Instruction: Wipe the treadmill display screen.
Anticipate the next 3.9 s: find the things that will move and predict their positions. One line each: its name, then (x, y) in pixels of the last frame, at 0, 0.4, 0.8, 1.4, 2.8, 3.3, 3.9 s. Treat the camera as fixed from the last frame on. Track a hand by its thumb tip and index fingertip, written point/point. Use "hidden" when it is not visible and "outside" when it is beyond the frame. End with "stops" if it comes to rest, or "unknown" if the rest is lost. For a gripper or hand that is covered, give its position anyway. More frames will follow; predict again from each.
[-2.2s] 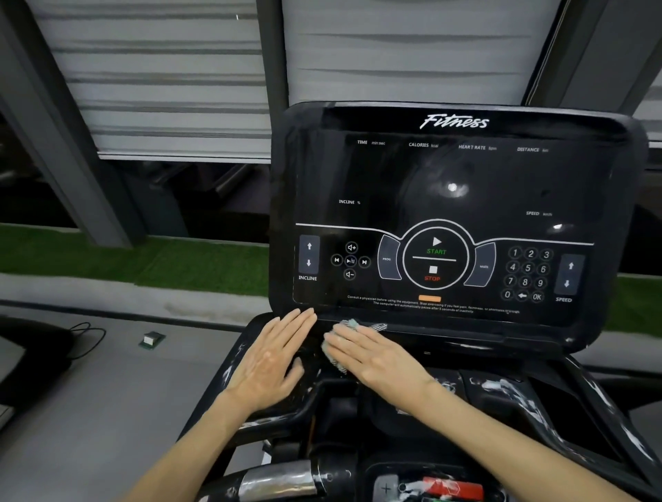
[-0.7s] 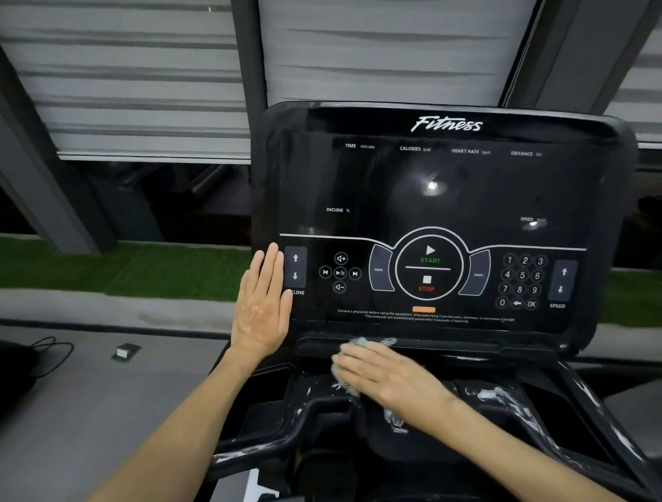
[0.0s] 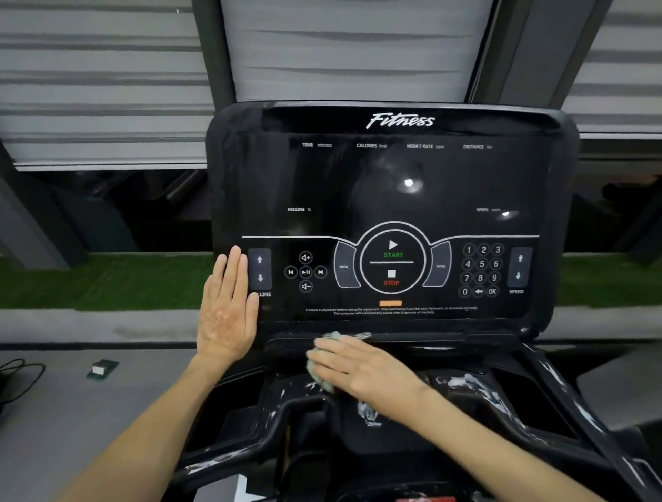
green cleaning cloth: (321, 359) (445, 362) (367, 357) (397, 357) (460, 357) (478, 350) (460, 345)
left hand: (252, 289)/(237, 254) (252, 290)/(235, 256) (252, 291)/(234, 257) (254, 291)/(234, 257) (355, 362)/(361, 323) stops
right hand: (341, 371)/(316, 360) (462, 367)/(433, 356) (388, 369)/(362, 363) (415, 363)/(392, 355) (486, 378)/(451, 348) (511, 372)/(483, 333) (486, 366)/(469, 330)

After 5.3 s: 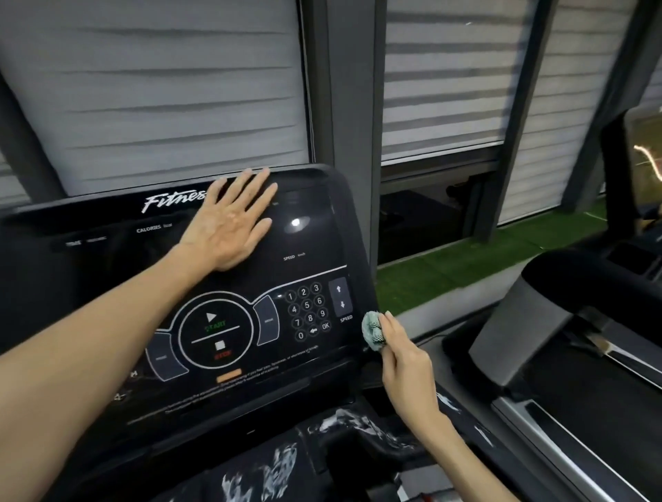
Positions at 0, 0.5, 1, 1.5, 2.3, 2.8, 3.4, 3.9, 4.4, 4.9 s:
green cleaning cloth: (372, 329) (362, 340) (367, 340) (367, 327) (371, 347) (267, 323) (129, 369) (71, 372) (25, 393) outside
left hand: (267, 220)/(266, 189) (266, 219)/(266, 187) (267, 220)/(267, 186) (266, 219)/(266, 185) (270, 215)/(270, 182) (254, 294)/(262, 289) (91, 366)/(117, 337) (14, 352)/(32, 337) outside outside
right hand: (387, 350)/(379, 316) (377, 358)/(369, 336) (381, 357)/(376, 343) (382, 344)/(377, 325) (391, 355)/(380, 344) (276, 317)/(254, 305) (155, 317)/(131, 332) (93, 302)/(73, 325) (45, 371)/(55, 355) (22, 395)/(7, 394)

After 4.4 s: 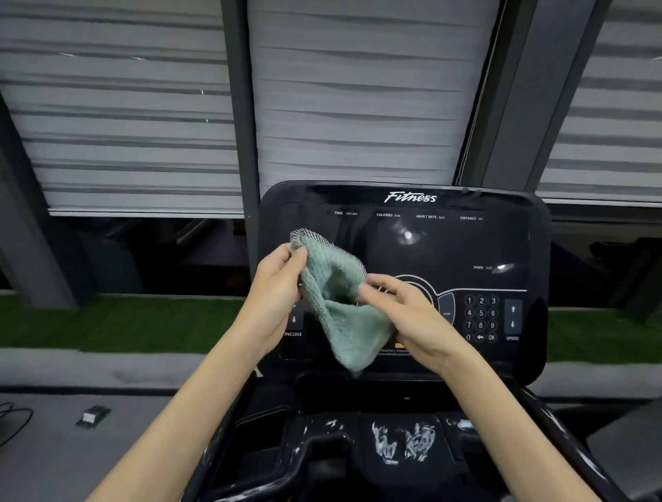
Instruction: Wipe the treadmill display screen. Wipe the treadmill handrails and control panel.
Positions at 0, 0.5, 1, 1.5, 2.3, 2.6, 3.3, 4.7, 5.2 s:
green cleaning cloth: (341, 300) (318, 314) (309, 320) (339, 321) (344, 324) (337, 319) (321, 334) (200, 417) (205, 433)
left hand: (303, 249)/(323, 252) (290, 253)/(312, 249) (287, 262)/(294, 261) (322, 318)/(327, 289) (320, 285)/(324, 294) (312, 282)/(322, 284) (305, 330)/(306, 310) outside outside
right hand: (358, 290)/(354, 283) (335, 300)/(323, 297) (321, 311)/(322, 271) (343, 318)/(342, 280) (356, 303)/(359, 302) (356, 316)/(344, 304) (322, 350)/(321, 316) (223, 418)/(215, 416) (208, 435)/(199, 415)

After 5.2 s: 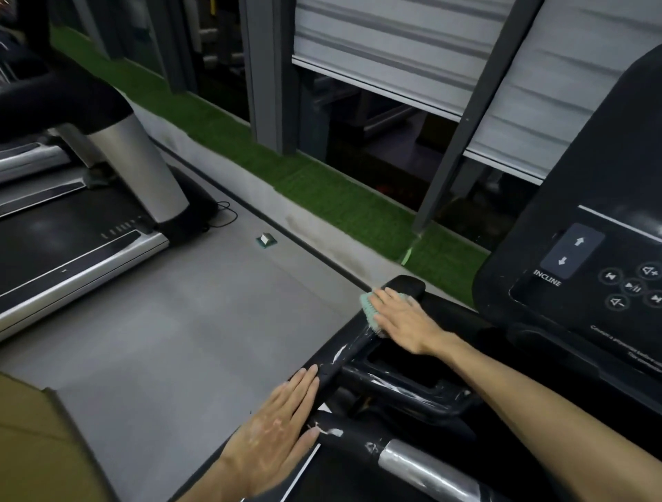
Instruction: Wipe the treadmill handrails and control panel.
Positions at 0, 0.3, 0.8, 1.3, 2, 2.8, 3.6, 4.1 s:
green cleaning cloth: (372, 311) (376, 301) (378, 298) (372, 303) (344, 331) (349, 333) (333, 352) (331, 344)
right hand: (376, 314)/(372, 292) (380, 308)/(377, 289) (379, 299)/(380, 283) (375, 307)/(372, 289) (347, 342)/(340, 317) (355, 344)/(345, 318) (340, 368)/(325, 339) (331, 355)/(324, 331)

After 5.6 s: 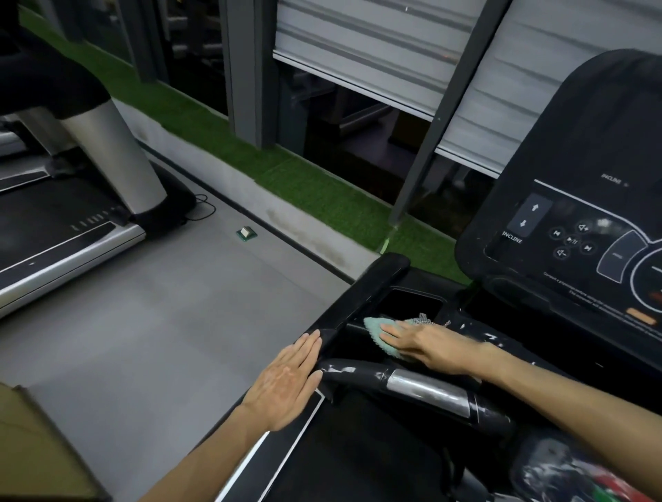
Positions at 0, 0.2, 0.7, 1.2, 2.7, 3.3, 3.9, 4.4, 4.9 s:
green cleaning cloth: (382, 332) (352, 324) (402, 336) (440, 332) (414, 333) (454, 326) (489, 336) (489, 337) (499, 341)
left hand: (319, 371)/(319, 333) (319, 370)/(318, 333) (347, 332)/(344, 304) (378, 313)/(373, 288) (377, 305)/(373, 287) (380, 312)/(373, 286) stops
right hand: (401, 350)/(379, 330) (366, 337)/(347, 319) (420, 349)/(395, 328) (453, 344)/(440, 317) (430, 349)/(409, 329) (460, 351)/(449, 318) (499, 355)/(485, 332) (502, 358)/(487, 336) (516, 360)/(493, 341)

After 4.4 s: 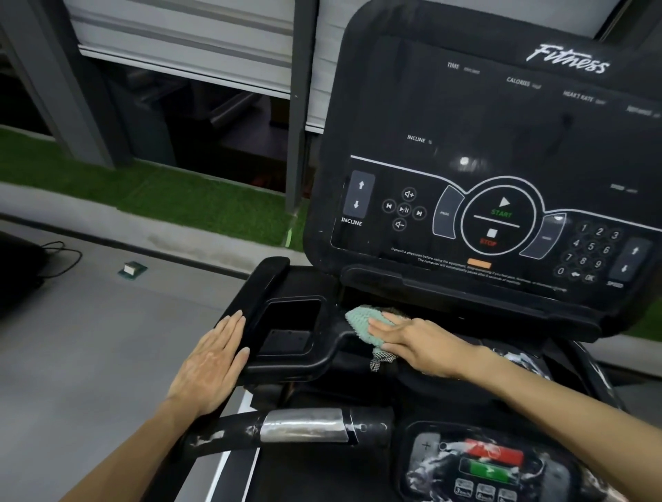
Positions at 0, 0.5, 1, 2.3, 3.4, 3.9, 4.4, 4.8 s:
green cleaning cloth: (367, 326) (374, 329) (358, 327) (324, 337) (419, 363) (424, 354) (423, 362) (423, 374)
left hand: (245, 349)/(240, 315) (244, 349)/(239, 314) (243, 350)/(239, 313) (245, 348)/(239, 313) (384, 308)/(393, 270) stops
right hand: (381, 344)/(367, 324) (389, 347)/(372, 327) (372, 344)/(355, 323) (336, 352)/(319, 333) (430, 374)/(454, 389) (439, 366)/(415, 341) (436, 369)/(408, 350) (443, 379)/(413, 367)

